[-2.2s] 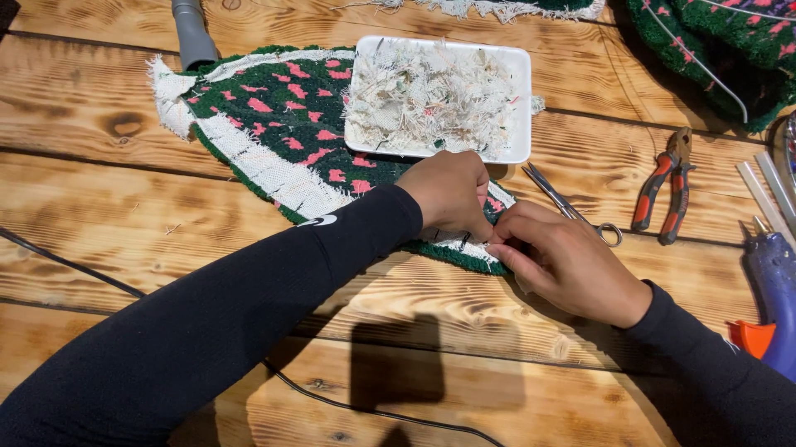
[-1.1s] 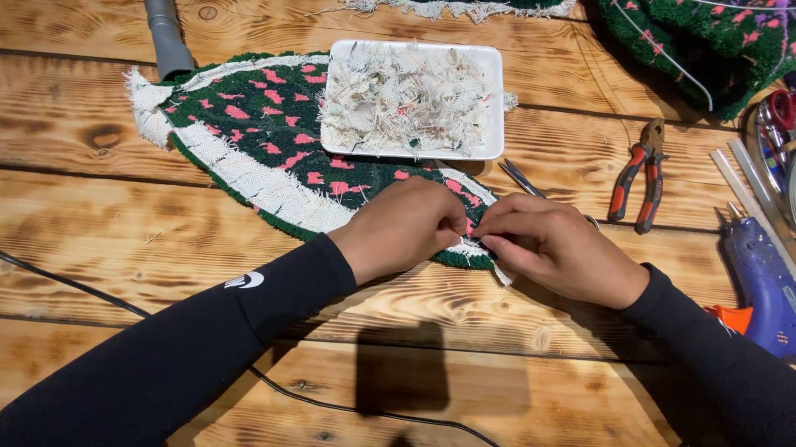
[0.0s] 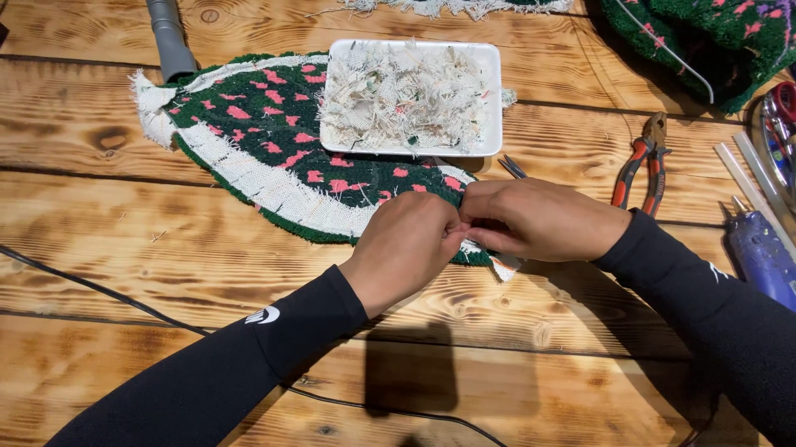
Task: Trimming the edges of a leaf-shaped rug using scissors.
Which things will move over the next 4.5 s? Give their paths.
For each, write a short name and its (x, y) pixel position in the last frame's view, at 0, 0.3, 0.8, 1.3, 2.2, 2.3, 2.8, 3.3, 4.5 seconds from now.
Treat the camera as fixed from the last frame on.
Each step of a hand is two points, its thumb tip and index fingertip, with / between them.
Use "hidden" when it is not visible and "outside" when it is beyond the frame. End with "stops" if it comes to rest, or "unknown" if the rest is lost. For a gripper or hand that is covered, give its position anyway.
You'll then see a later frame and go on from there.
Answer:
left hand: (465, 234)/(449, 240) (460, 233)/(444, 236) (454, 245)/(445, 240) (457, 244)/(448, 242) (472, 241)/(470, 232) (473, 241)/(467, 233) (464, 249)/(460, 240) (461, 253)/(469, 244) (449, 251)/(457, 242)
right hand: (473, 243)/(473, 228) (472, 240)/(477, 225) (473, 239)/(477, 225) (484, 243)/(471, 232) (486, 236)/(482, 225) (485, 237)/(480, 226) (478, 234)/(484, 228) (479, 238)/(489, 235) (472, 238)/(485, 236)

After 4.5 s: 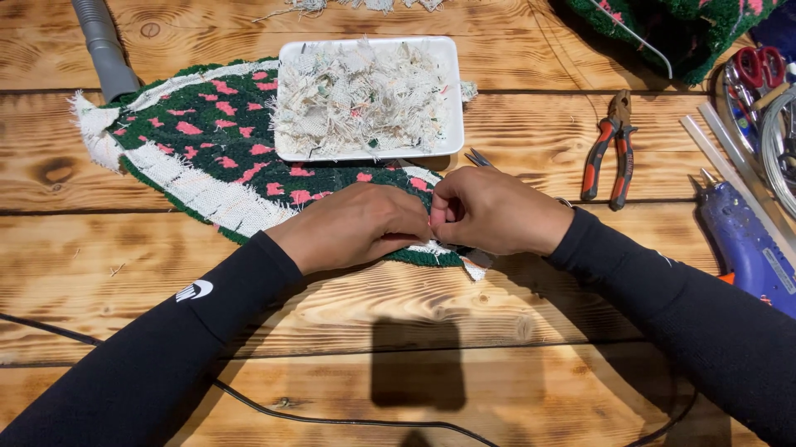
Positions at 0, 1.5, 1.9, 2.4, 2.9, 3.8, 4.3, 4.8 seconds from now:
left hand: (413, 248)/(422, 239) (404, 246)/(415, 238) (405, 239)/(412, 230) (413, 236)/(413, 226) (418, 245)/(416, 236) (412, 254)/(407, 246) (420, 249)/(408, 223) (417, 253)/(413, 243)
right hand: (437, 233)/(449, 229) (443, 234)/(430, 222) (433, 239)/(433, 229) (433, 237)/(442, 224) (446, 237)/(429, 223) (440, 240)/(429, 228) (432, 236)/(434, 221) (443, 222)/(436, 210)

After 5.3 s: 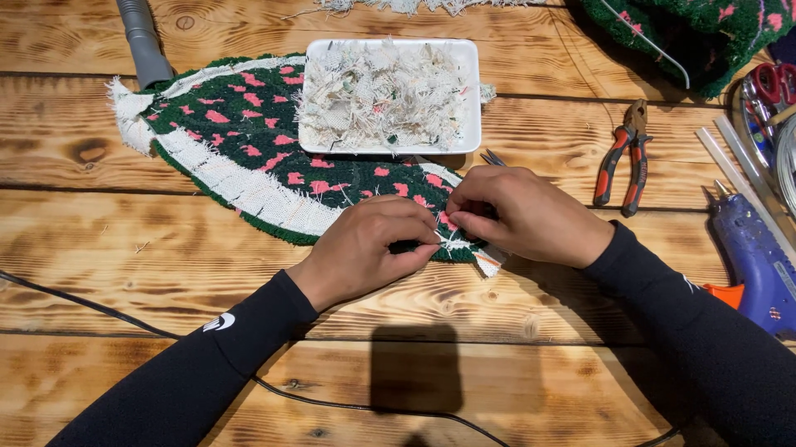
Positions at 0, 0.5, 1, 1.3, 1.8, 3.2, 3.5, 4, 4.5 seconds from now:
silver metal scissors: (494, 159) (527, 199) (542, 212) (548, 217) (563, 212) (519, 265) (517, 263) (516, 262) (510, 261)
left hand: (434, 252)/(428, 243) (432, 248)/(425, 239) (436, 235)/(448, 229) (436, 246)/(458, 242) (434, 243)/(444, 235) (447, 243)/(446, 237) (448, 242)/(444, 236) (450, 239)/(445, 234) (449, 237)/(445, 230)
right hand: (455, 224)/(457, 213) (540, 231)/(551, 206) (569, 236)/(578, 219) (581, 238)/(586, 226) (589, 235)/(590, 213) (558, 302)/(564, 301) (569, 283)/(607, 278) (565, 286)/(595, 282) (563, 292)/(571, 292)

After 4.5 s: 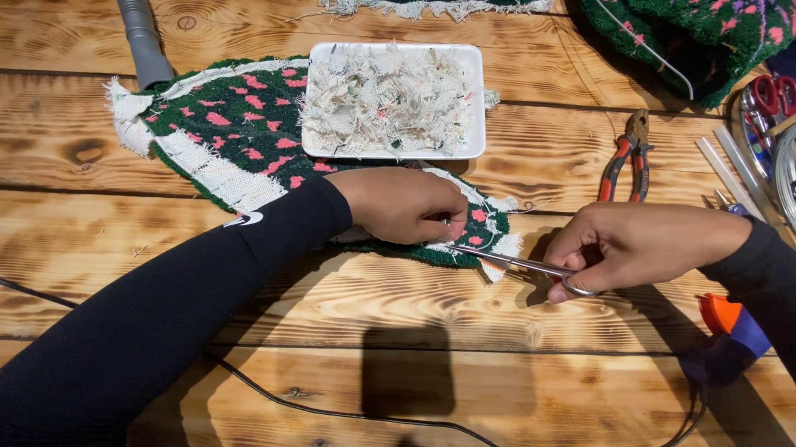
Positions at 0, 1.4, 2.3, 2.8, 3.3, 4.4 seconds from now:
left hand: (454, 239)/(450, 232) (426, 243)/(443, 230) (436, 235)/(445, 227) (434, 244)/(428, 229) (440, 241)/(430, 226) (444, 239)/(430, 223)
right hand: (567, 295)/(575, 296) (552, 300)/(544, 296) (545, 302)/(563, 290) (546, 301)/(555, 292) (537, 304)/(561, 287) (558, 290)/(584, 282)

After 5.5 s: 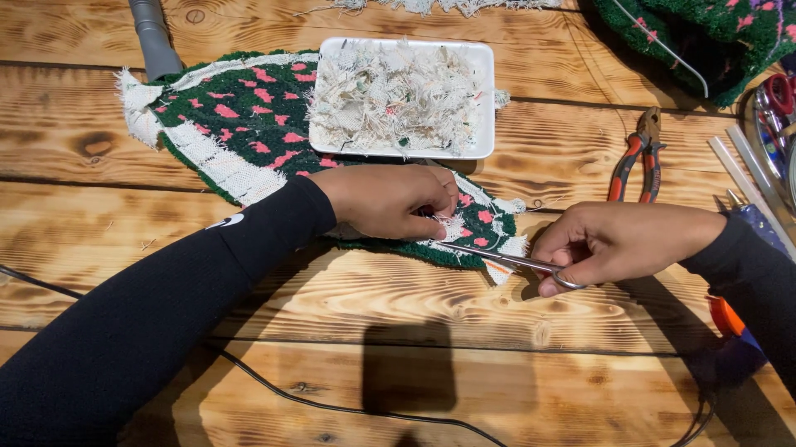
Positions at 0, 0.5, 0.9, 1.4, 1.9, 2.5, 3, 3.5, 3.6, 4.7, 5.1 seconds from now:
silver metal scissors: (510, 258) (505, 256) (504, 256) (526, 254) (526, 252) (505, 258) (495, 263) (497, 265) (497, 265) (495, 263) (500, 253)
frayed white fabric scrap: (450, 227) (449, 226) (450, 224) (456, 203) hidden hidden hidden hidden hidden hidden hidden
left hand: (443, 239)/(432, 224) (442, 237)/(431, 223) (445, 234)/(430, 222) (450, 215)/(441, 207) (435, 84)/(425, 78) (419, 219)/(415, 209) (422, 227)/(422, 209) (412, 67)/(411, 51) (403, 63)/(412, 39) (431, 242)/(425, 231) (432, 154)/(430, 148)
right hand: (545, 294)/(574, 279) (534, 296)/(563, 278) (540, 295)/(570, 271) (554, 300)/(587, 284) (555, 297)/(581, 278) (538, 303)/(567, 280) (526, 308)/(541, 293) (526, 309)/(541, 292) (526, 310)/(543, 292) (537, 299)/(515, 290) (522, 303)/(531, 289)

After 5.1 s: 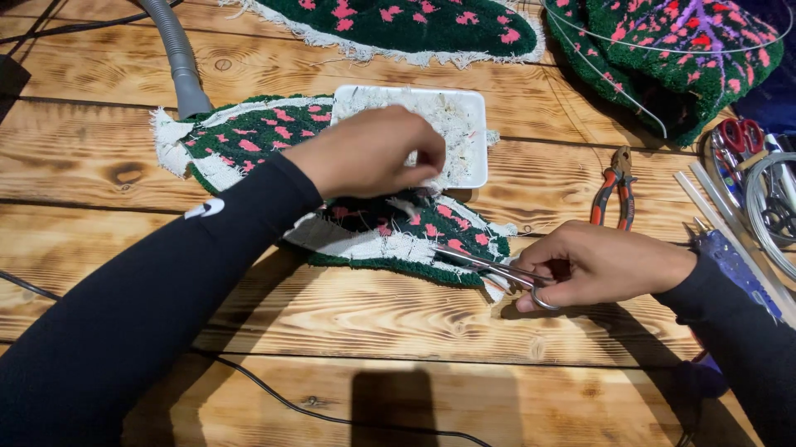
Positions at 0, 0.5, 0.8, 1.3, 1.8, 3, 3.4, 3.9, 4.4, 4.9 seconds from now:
silver metal scissors: (495, 267) (491, 236) (469, 222) (433, 175) (454, 154) (492, 134) (471, 117) (477, 130) (525, 153) (524, 170)
small white thread tuft: hidden hidden hidden hidden hidden (425, 105) (432, 73) (425, 53) hidden hidden
left hand: (432, 176)/(430, 171) (401, 120)/(405, 108) (391, 92)/(393, 100) (404, 89)/(407, 95) (401, 94)/(404, 92) (425, 103)/(411, 100) (429, 72)/(432, 68) (421, 51)/(417, 46) (429, 102)/(424, 94) (449, 176)/(445, 174)
right hand: (517, 313)/(525, 300) (507, 281)/(522, 259) (483, 266)/(502, 249) (444, 230)/(475, 222) (462, 209)/(496, 198) (498, 178)/(548, 185) (467, 162)/(505, 178) (481, 186)/(527, 181) (529, 191)/(563, 214) (537, 213)/(539, 223)

